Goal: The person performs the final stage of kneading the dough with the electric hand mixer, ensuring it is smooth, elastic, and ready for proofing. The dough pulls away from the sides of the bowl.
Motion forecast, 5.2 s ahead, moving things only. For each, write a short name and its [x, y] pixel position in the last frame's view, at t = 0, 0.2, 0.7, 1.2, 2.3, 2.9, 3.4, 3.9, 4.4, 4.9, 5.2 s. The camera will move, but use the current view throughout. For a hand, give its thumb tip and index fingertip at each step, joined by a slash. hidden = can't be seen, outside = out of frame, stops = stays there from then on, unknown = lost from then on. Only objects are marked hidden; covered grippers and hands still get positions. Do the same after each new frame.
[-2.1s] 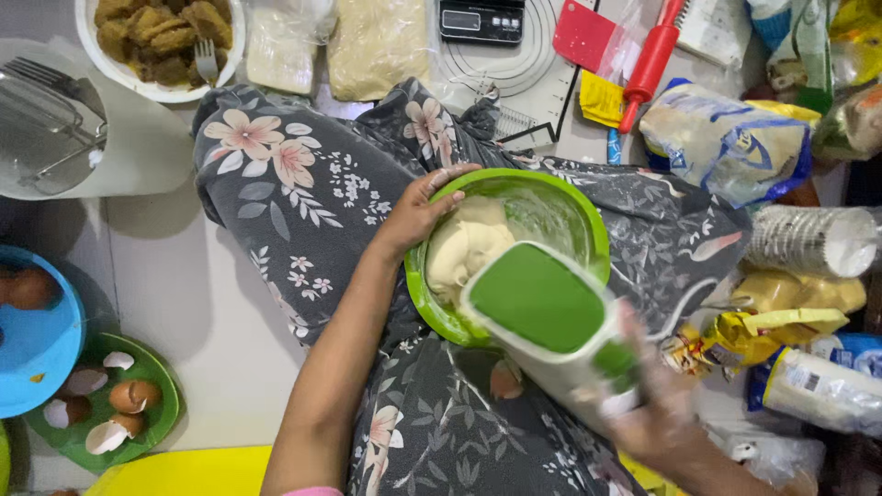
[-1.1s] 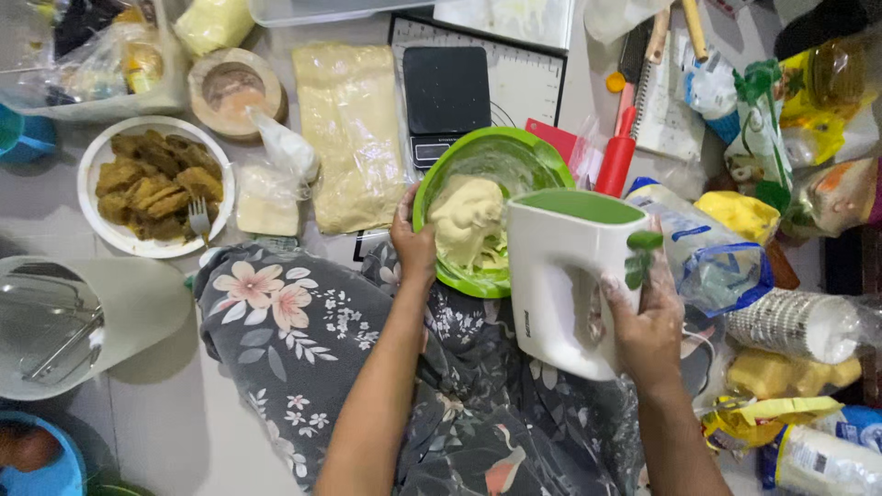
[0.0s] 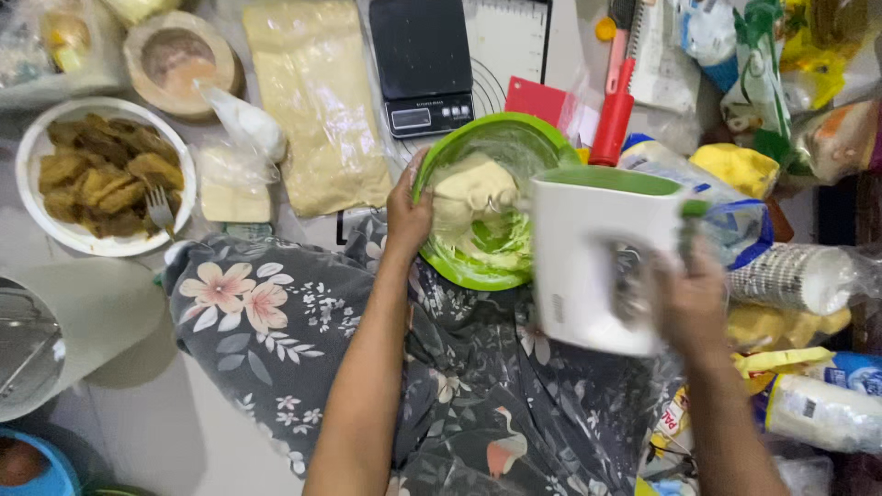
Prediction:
white and green electric hand mixer: [606, 258] [655, 307] [529, 250] [605, 291] [508, 257] [638, 315] [520, 241] [587, 254] [553, 286] [617, 269] [586, 312]
ball of pale dough: [473, 196] [474, 227] [455, 192] [475, 224] [467, 177] [479, 228] [458, 165] [469, 186] [471, 194] [477, 185] [492, 210]
left hand: [429, 190]/[423, 147] [432, 190]/[427, 151] [435, 190]/[428, 153] [435, 193]/[428, 154] [430, 196]/[424, 154] [431, 205]/[424, 163] [428, 199]/[416, 159] [426, 206]/[417, 159] [432, 208]/[423, 157] [422, 209]/[408, 160] [434, 214]/[423, 158]
right hand: [653, 250]/[657, 227] [710, 290]/[707, 271] [540, 265]/[596, 202] [647, 286]/[666, 246] [508, 311]/[561, 256] [688, 303]/[693, 284] [544, 259]/[585, 194] [635, 229]/[664, 175] [576, 303]/[610, 242] [667, 256]/[677, 217] [603, 352]/[648, 286]

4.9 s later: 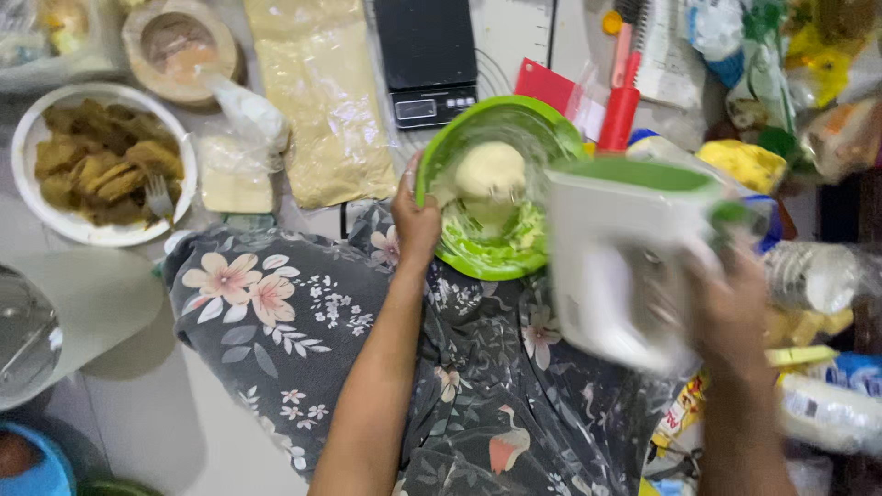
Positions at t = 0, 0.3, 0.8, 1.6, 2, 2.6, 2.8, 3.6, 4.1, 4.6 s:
white and green electric hand mixer: [631, 262] [597, 305] [635, 264] [616, 252] [567, 290] [659, 323] [575, 296] [603, 294] [551, 257] [616, 309]
ball of pale dough: [489, 175] [502, 202] [503, 178] [490, 176] [489, 193] [489, 222] [477, 206] [477, 213] [467, 183] [477, 218]
left hand: [430, 200]/[417, 149] [442, 205]/[433, 148] [434, 205]/[428, 149] [442, 205]/[427, 155] [442, 208]/[436, 155] [440, 209]/[430, 159] [443, 210]/[432, 160] [441, 216]/[431, 160] [450, 207]/[425, 161] [446, 202]/[428, 164]
right hand: [683, 249]/[693, 210] [613, 346]/[660, 281] [683, 239]/[682, 214] [680, 215]/[688, 208] [590, 307]/[641, 246] [715, 270]/[717, 281] [604, 306]/[643, 251] [662, 267]/[661, 253] [574, 260]/[615, 204] [672, 284]/[668, 277]

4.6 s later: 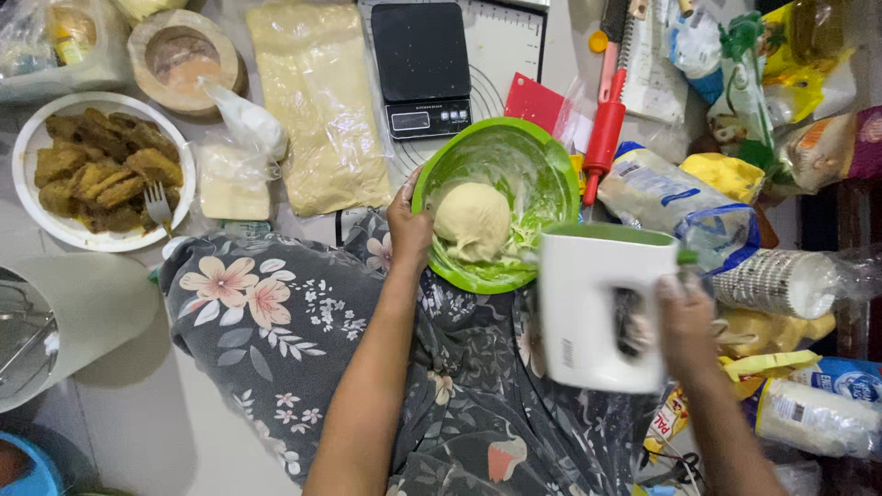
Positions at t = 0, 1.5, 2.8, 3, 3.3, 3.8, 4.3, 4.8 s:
white and green electric hand mixer: [606, 306] [531, 212] [574, 249] [637, 296] [550, 274] [649, 303] [521, 238] [614, 323]
ball of pale dough: [471, 219] [449, 160] [480, 174] [487, 199] [476, 181] [480, 201] [467, 151] [469, 220]
left hand: [441, 203]/[423, 166] [439, 208]/[421, 163] [428, 211]/[426, 158] [426, 211]/[425, 161] [430, 211]/[429, 156] stops
right hand: [659, 281]/[655, 275] [553, 210]/[574, 152] [608, 235]/[626, 218] [681, 281]/[685, 270] [565, 294]/[608, 239] [710, 268]/[718, 271] [520, 251]/[587, 192] [666, 304]/[668, 298]

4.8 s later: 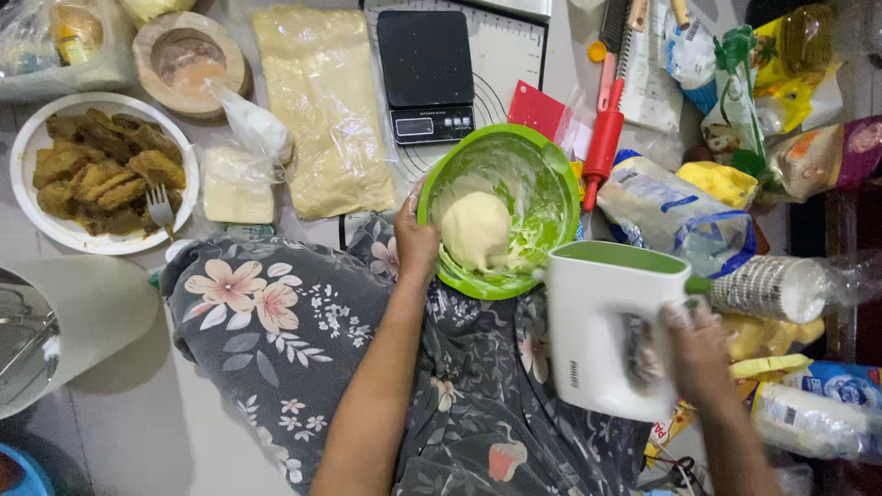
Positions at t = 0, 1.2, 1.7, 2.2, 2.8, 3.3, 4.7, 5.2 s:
white and green electric hand mixer: [617, 328] [612, 327] [549, 235] [589, 320] [645, 300] [588, 251] [616, 322] [599, 331]
ball of pale dough: [474, 227] [473, 225] [465, 174] [482, 220] [487, 211] [484, 191] [489, 204] [489, 204]
left hand: [437, 223]/[428, 177] [436, 226]/[423, 174] [434, 226]/[419, 172] [433, 224]/[431, 170] [429, 221]/[425, 174] [438, 227]/[436, 167] [567, 309]/[560, 337] [658, 400]/[660, 369]
right hand: [669, 309]/[669, 304] [661, 308]/[658, 310] [564, 225]/[592, 185] [609, 350]/[645, 304] [689, 302]/[702, 274] [610, 257]/[633, 233] [631, 353]/[666, 313] [645, 383]/[651, 343]

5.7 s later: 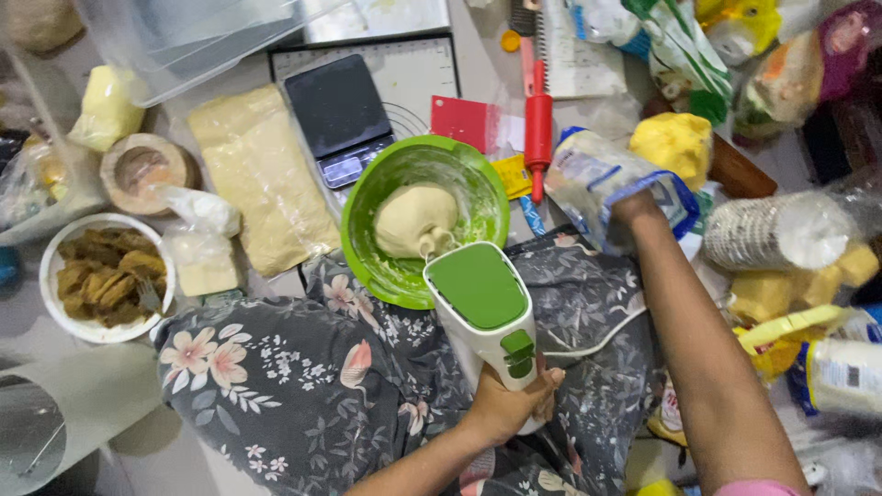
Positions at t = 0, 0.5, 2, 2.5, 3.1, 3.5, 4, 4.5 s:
white and green electric hand mixer: [484, 320] [470, 327] [471, 348] [469, 347] [496, 295] [482, 248] [414, 233] [558, 284]
ball of pale dough: [415, 220] [415, 220] [415, 220] [415, 220] [409, 217] [400, 211] [386, 214] [421, 226]
left hand: [564, 373]/[538, 384] [542, 383]/[519, 382] [539, 409]/[517, 403] [542, 407]/[508, 411] [558, 334]/[548, 323] [376, 288]/[382, 273] [344, 188]/[348, 162] [355, 195]/[361, 170]
right hand: [594, 190]/[598, 168] [636, 163]/[632, 148] [588, 184]/[594, 188] [636, 220]/[633, 204] [521, 298]/[534, 268] [497, 240]/[513, 190] [434, 248]/[431, 174] [592, 265]/[600, 243]

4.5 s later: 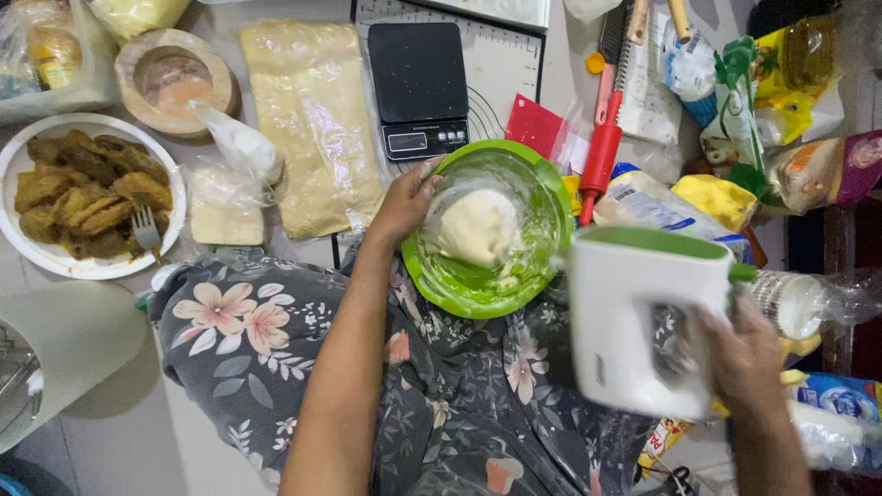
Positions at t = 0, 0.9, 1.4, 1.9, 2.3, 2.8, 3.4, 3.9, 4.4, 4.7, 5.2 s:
white and green electric hand mixer: [650, 321] [612, 302] [551, 300] [640, 313] [586, 312] [616, 284] [559, 279] [561, 223] [569, 249] [666, 340] [557, 256]
ball of pale dough: [478, 226] [477, 220] [463, 227] [481, 228] [469, 245] [466, 214] [461, 218] [454, 213] [458, 215] [479, 247] [463, 212]
right hand: [699, 312]/[701, 292] [643, 287]/[671, 255] [571, 320]/[611, 259] [684, 300]/[687, 275] [612, 327]/[635, 278] [667, 265]/[660, 265] [571, 306]/[621, 251] [578, 202]/[605, 142] [586, 236]/[627, 198] [710, 341]/[728, 298] [571, 286]/[628, 236]

